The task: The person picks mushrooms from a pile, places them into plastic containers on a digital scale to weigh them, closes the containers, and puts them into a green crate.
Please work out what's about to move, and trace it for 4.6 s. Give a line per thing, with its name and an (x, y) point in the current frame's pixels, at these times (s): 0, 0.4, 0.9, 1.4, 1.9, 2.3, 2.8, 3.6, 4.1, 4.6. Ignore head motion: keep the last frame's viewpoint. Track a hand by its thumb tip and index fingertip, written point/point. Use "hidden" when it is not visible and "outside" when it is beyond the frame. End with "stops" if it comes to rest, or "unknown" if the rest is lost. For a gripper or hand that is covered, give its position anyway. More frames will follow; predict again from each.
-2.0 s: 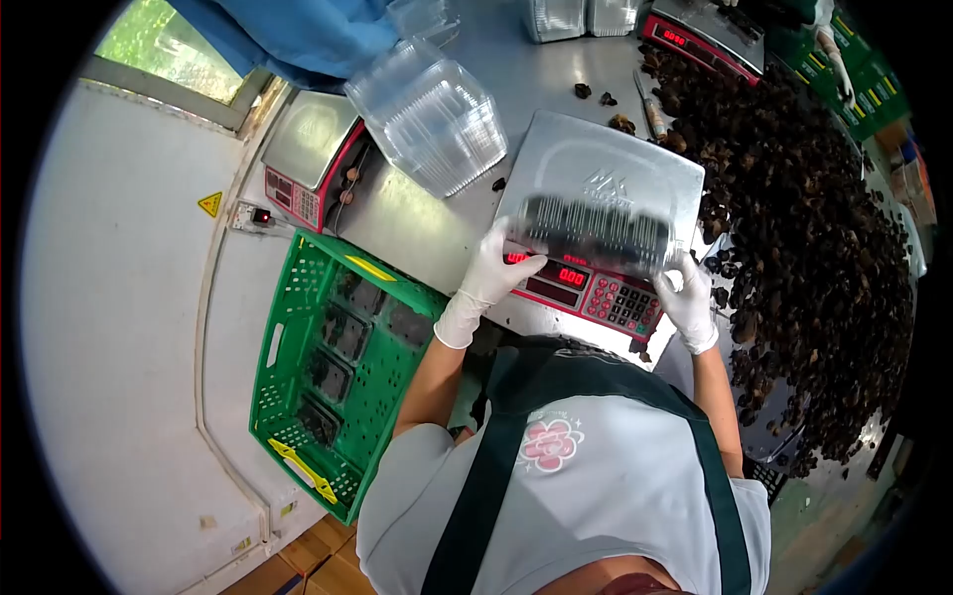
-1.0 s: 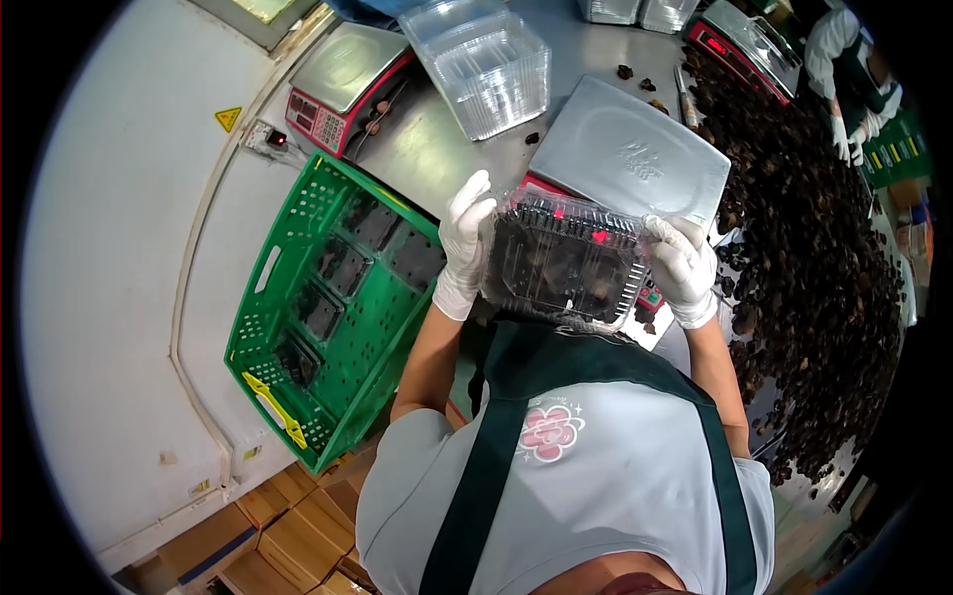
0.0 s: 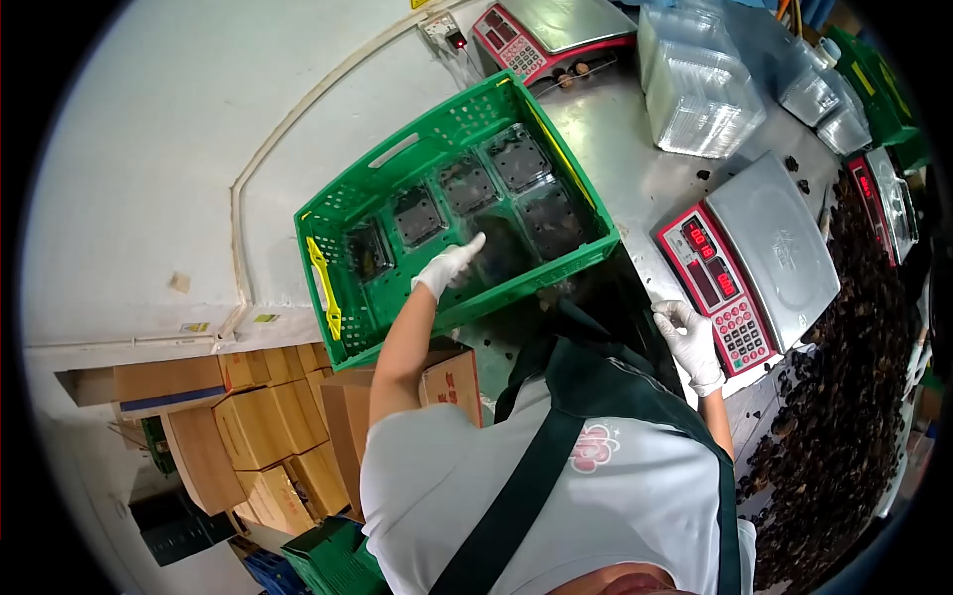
clear plastic clamshell container: hidden hidden (719, 97) (748, 50) (796, 268) (810, 273) stops
left hand: (481, 238)/(469, 264) (523, 153)/(504, 159) (717, 108)/(717, 96) (739, 71)/(731, 57) (769, 298)/(777, 288) (798, 377)/(810, 372) (746, 462)/(793, 438) (793, 439)/(822, 418) (797, 426)/(806, 422) (783, 431)/(803, 421)
right hand: (657, 319)/(658, 308) (690, 337)/(693, 331) (723, 402)/(722, 399) (727, 462)/(726, 460) (763, 444)/(765, 442) (771, 475)/(781, 482) (737, 481)/(764, 498) (799, 453)/(824, 452) (798, 448)/(808, 445) (799, 464)/(807, 460)

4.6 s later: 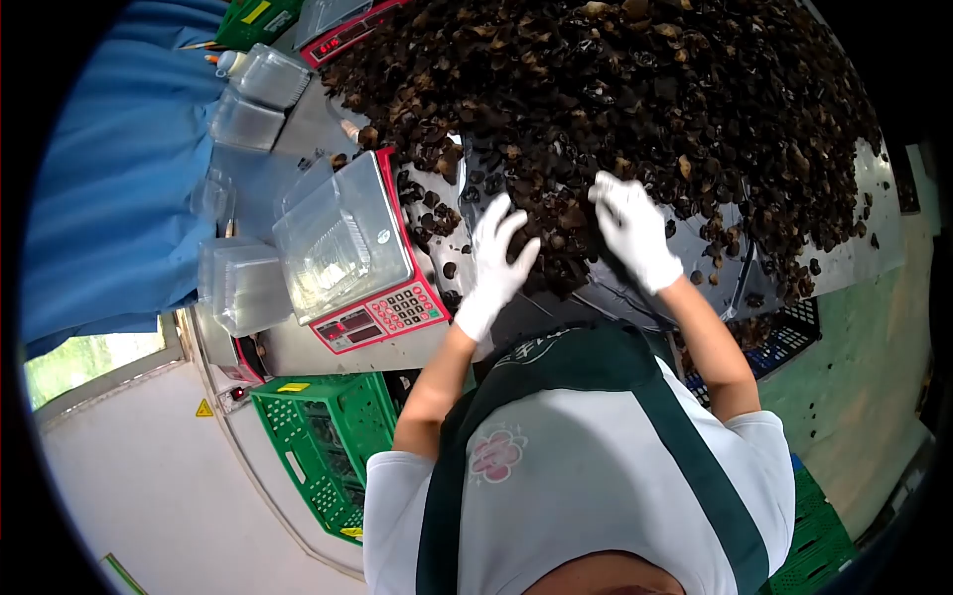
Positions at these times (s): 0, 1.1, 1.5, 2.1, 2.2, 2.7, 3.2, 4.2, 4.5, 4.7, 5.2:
handful of dark mushrooms: hidden (587, 281) (618, 284) (450, 241) (362, 240) (333, 247) (331, 259) (331, 259) hidden hidden hidden
handful of dark mushrooms: hidden hidden hidden hidden hidden hidden (570, 265) (405, 225) (332, 242) (331, 237) (329, 246)
left hand: (535, 243)/(522, 214) (568, 322)/(584, 277) (624, 313)/(644, 276) (468, 237)/(466, 221) (382, 230)/(371, 217) (348, 245)/(326, 229) (575, 295)/(555, 216) (426, 211)/(421, 206) (327, 235)/(313, 229) (335, 232)/(313, 223) (515, 292)/(507, 267)
right hand: (601, 208)/(595, 194) (603, 310)/(622, 249) (636, 298)/(655, 253) (627, 292)/(639, 252) (623, 291)/(634, 251) (577, 272)/(580, 232) (620, 275)/(628, 237) (620, 263)/(624, 239) (604, 262)/(605, 237) (587, 248)/(587, 224) (558, 241)/(555, 229)

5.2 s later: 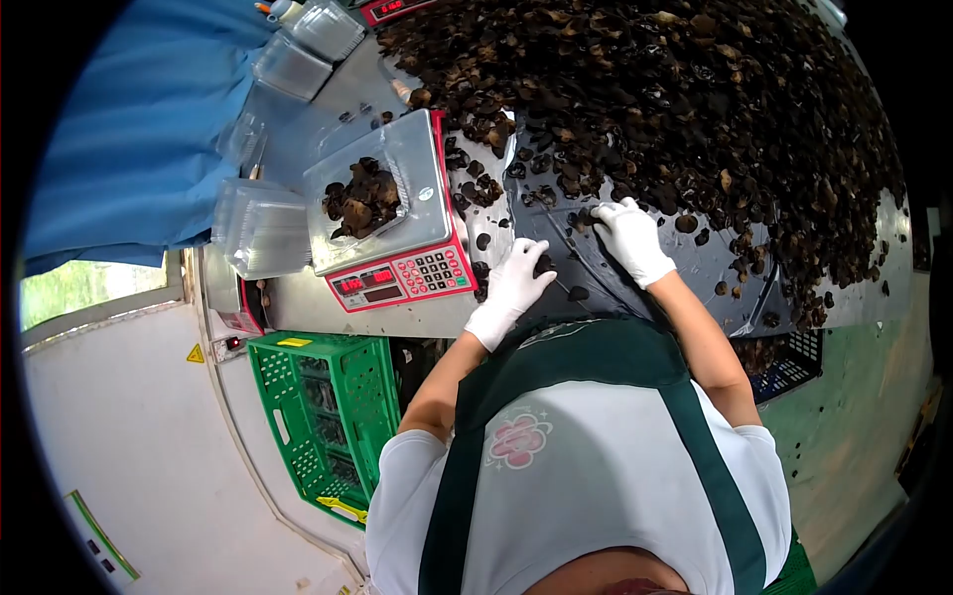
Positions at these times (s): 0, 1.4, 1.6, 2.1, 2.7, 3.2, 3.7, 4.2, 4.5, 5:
small handful of dark mushrooms: hidden hidden hidden (591, 217) (411, 214) (366, 196) hidden hidden hidden hidden
dark mushroom piece: hidden hidden hidden hidden hidden hidden hidden (374, 180) (417, 171) hidden
left hand: (548, 272)/(544, 246) (547, 190)/(552, 184) (549, 193)/(561, 190) (567, 194)/(590, 204) (381, 215)/(392, 210) (283, 230)/(296, 215) (270, 242)/(281, 233) (283, 214)/(292, 206) (297, 190)/(304, 182) (299, 183)/(304, 176)
right hand: (598, 228)/(597, 216) (673, 150)/(672, 134) (672, 167)/(678, 154) (609, 206)/(614, 189) (596, 225)/(594, 207) (483, 222)/(477, 207) (370, 206)/(351, 182) (367, 176)/(371, 166) (416, 167)/(426, 156) (790, 346)/(800, 347)

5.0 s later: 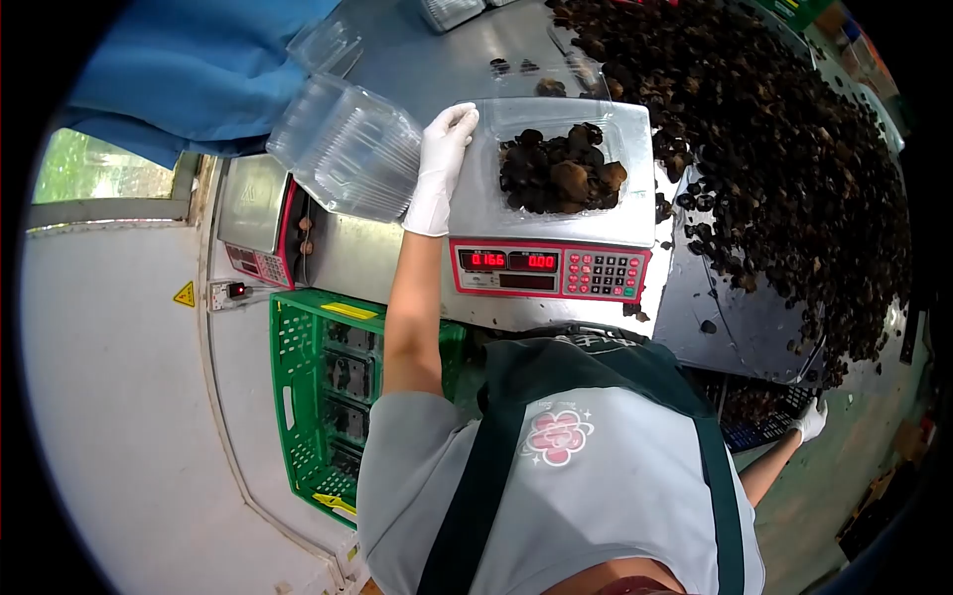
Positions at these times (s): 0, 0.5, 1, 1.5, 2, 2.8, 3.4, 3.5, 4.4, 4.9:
clear plastic clamshell container: (558, 159) (558, 159) (558, 159) (565, 153) (565, 174) (560, 286) (520, 336) (517, 338) (395, 438) hidden
left hand: (475, 112)/(472, 106) (500, 108)/(490, 97) (499, 97)/(493, 89) (454, 105)/(470, 98) (510, 215)/(507, 204) (493, 262)/(484, 246) (456, 329)/(424, 297) (421, 336)/(428, 286) (354, 399)/(345, 409) (379, 160)/(367, 148)
right hand: (816, 399)/(821, 400) (714, 240)/(722, 229) (689, 197)/(691, 189) (654, 152)/(653, 130) (624, 213)/(624, 199) (648, 248)/(644, 249) (602, 275)/(593, 283) (580, 287)/(572, 288) (574, 333)/(575, 323) (640, 363)/(643, 355)

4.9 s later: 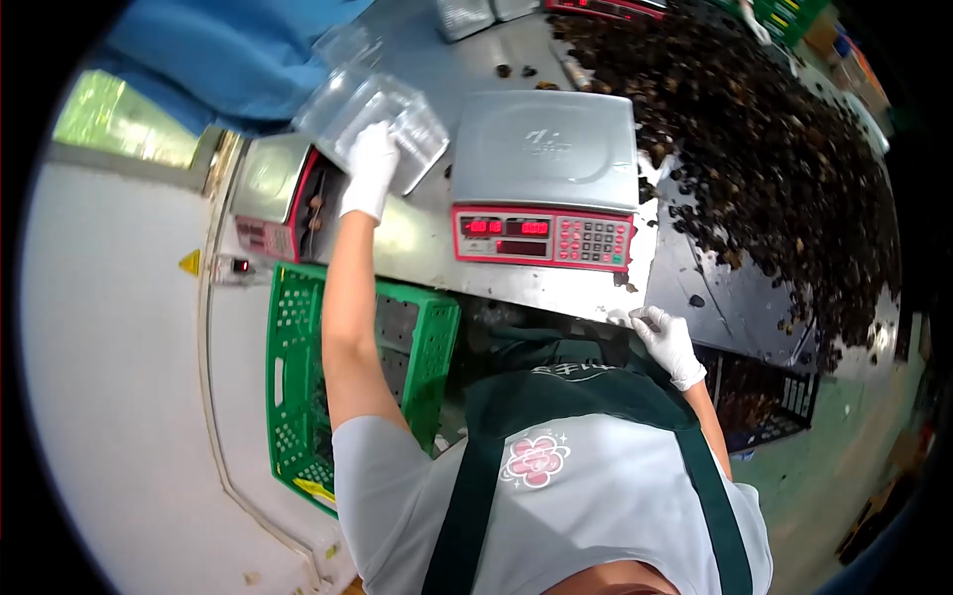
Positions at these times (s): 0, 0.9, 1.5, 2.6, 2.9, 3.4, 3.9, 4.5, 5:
clear plastic clamshell container: (372, 122) (551, 140) (596, 136) stops
left hand: (395, 135)/(385, 125) (560, 184)/(546, 179) (721, 287)/(719, 228) (777, 138)/(755, 84) (776, 173)/(780, 141) (744, 264)/(752, 255) (761, 176)/(755, 135) (709, 278)/(717, 248) (696, 298)/(701, 285)
right hand: (631, 323)/(633, 317) (701, 290)/(697, 283) (782, 271)/(802, 263) (816, 146)/(837, 142) (777, 165)/(787, 151) (755, 282)/(760, 258) (786, 176)/(802, 158) (761, 293)/(769, 281) (735, 318)/(737, 306)

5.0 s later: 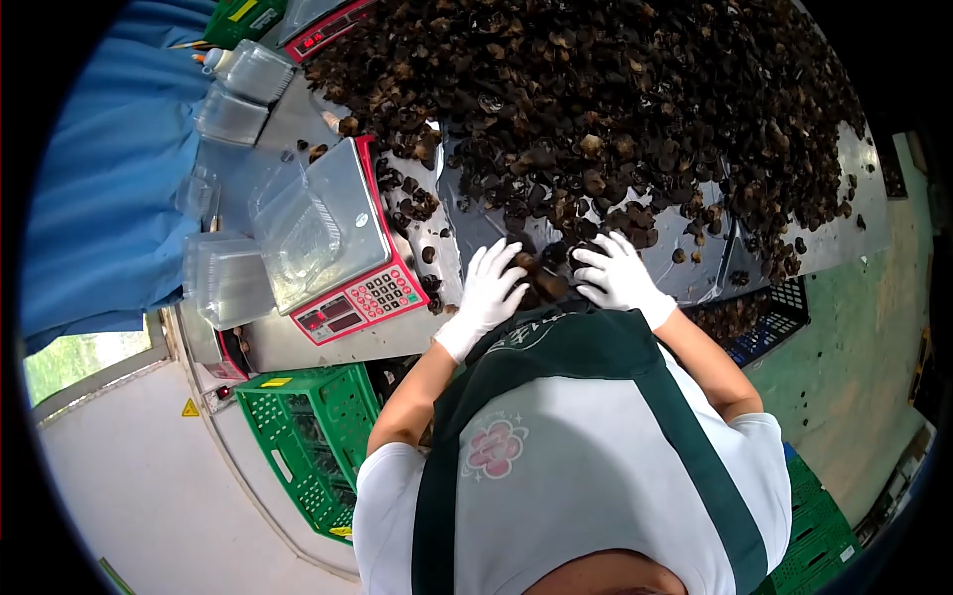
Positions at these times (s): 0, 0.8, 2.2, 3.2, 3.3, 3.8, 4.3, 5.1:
handful of dark mushrooms: hidden hidden (534, 278) (552, 271) (541, 268) (309, 233) (304, 235) (304, 243)
left hand: (523, 287)/(521, 273) (514, 275)/(505, 251) (516, 314)/(514, 280) (537, 282)/(564, 260) (539, 273)/(551, 253) (326, 227)/(302, 214) (314, 228)/(288, 215) (575, 295)/(591, 268)
right hand: (583, 289)/(580, 274) (610, 285)/(600, 252) (581, 298)/(570, 285) (597, 280)/(611, 227) (601, 287)/(614, 233) (585, 296)/(584, 233) (552, 208)/(559, 169) (639, 277)/(657, 230)

